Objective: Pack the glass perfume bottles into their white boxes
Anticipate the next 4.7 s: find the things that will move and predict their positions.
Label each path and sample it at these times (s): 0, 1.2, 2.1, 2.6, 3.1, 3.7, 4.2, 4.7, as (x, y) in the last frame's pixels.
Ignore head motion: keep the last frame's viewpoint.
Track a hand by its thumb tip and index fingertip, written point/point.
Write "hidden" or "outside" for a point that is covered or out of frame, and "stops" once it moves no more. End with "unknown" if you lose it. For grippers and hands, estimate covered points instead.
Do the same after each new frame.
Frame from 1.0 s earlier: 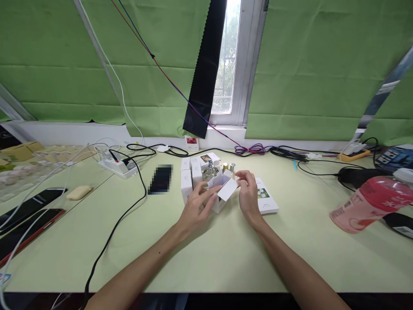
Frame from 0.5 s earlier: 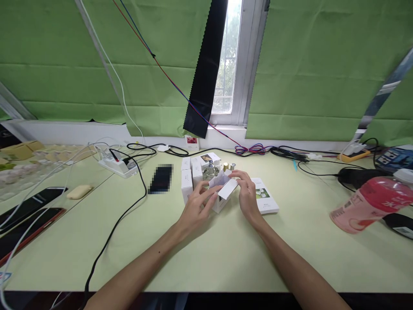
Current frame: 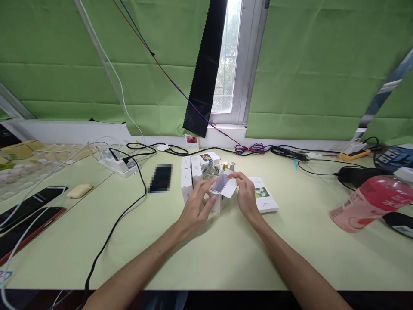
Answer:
open white perfume box: (221, 189) (226, 186) (225, 181) (225, 181) (225, 182) (225, 188) (224, 188) (221, 188)
left hand: (213, 196)/(216, 179) (222, 201)/(221, 194) (217, 196)/(214, 188) (215, 195)/(215, 188) (218, 197)/(216, 186) (226, 210)/(217, 183) (225, 206)/(212, 175) (221, 202)/(218, 187)
right hand: (238, 179)/(228, 180) (250, 179)/(243, 177) (245, 179)/(242, 179) (244, 179)/(240, 179) (246, 177)/(242, 178) (247, 175)/(238, 177) (243, 177)/(234, 176) (236, 180)/(228, 179)

